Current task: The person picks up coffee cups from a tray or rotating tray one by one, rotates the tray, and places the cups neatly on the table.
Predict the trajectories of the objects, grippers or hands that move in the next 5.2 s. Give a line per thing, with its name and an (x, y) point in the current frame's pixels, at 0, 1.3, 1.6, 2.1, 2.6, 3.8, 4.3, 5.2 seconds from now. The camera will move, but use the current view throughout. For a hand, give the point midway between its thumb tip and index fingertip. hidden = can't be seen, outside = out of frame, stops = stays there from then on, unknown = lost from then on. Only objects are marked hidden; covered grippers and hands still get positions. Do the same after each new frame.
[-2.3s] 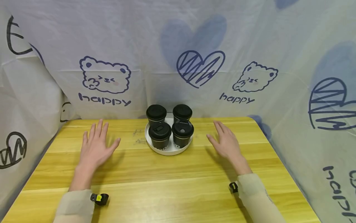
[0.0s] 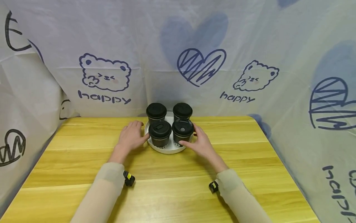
black lidded coffee cup: (182, 133) (182, 132) (183, 131) (185, 130) (188, 127) (205, 121) (213, 122) (226, 123)
right hand: (183, 130) (180, 132) (181, 131) (181, 130) (185, 127) (201, 123) (209, 123) (222, 124)

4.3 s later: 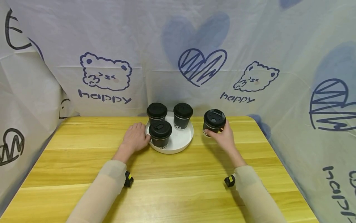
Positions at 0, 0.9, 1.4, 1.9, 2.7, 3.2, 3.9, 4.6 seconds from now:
black lidded coffee cup: (214, 123) (226, 123) (232, 125) (236, 126) stops
right hand: (209, 123) (222, 124) (229, 125) (231, 126) (233, 127) (234, 126) (238, 117) (227, 111)

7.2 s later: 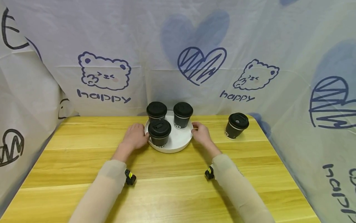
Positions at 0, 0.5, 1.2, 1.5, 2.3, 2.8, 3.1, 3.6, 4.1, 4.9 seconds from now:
black lidded coffee cup: (182, 115) (184, 116) (185, 117) (185, 118) (186, 120) (187, 122) (187, 122) (187, 124) stops
black lidded coffee cup: (160, 133) (158, 131) (156, 130) (155, 129) (154, 127) (153, 125) stops
black lidded coffee cup: (157, 112) (158, 111) (160, 110) (161, 110) (163, 109) (165, 110) (165, 110) (167, 110) stops

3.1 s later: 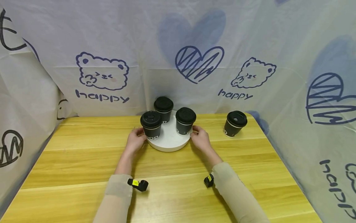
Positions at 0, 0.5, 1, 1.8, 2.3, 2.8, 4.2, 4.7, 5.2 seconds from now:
black lidded coffee cup: (185, 121) (185, 123) (185, 124) (185, 124) (185, 124) (185, 124) (185, 124) (188, 123) (196, 123)
right hand: (190, 129) (190, 128) (190, 129) (190, 126) (186, 125) (184, 124) (183, 124) (187, 123) (193, 123)

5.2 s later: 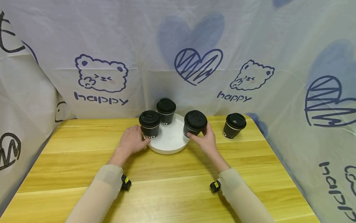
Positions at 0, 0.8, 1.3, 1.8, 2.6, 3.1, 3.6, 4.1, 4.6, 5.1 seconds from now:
black lidded coffee cup: (195, 125) (206, 127) (211, 128) (212, 128) (214, 126) stops
right hand: (192, 125) (202, 128) (207, 128) (209, 128) (211, 126) (212, 126) (213, 129) (212, 138) (201, 134) (191, 125)

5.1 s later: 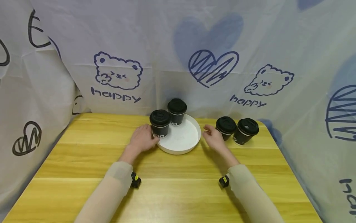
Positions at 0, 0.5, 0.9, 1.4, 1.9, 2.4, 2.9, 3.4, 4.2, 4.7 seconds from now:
black lidded coffee cup: (160, 123) (160, 123) (160, 123) (160, 123) (160, 122) (160, 122) (161, 120) (162, 118) (163, 116) (165, 115)
black lidded coffee cup: (177, 111) (177, 111) (177, 111) (177, 111) (178, 112) (179, 112) (181, 112) (182, 113) (185, 113) (187, 115)

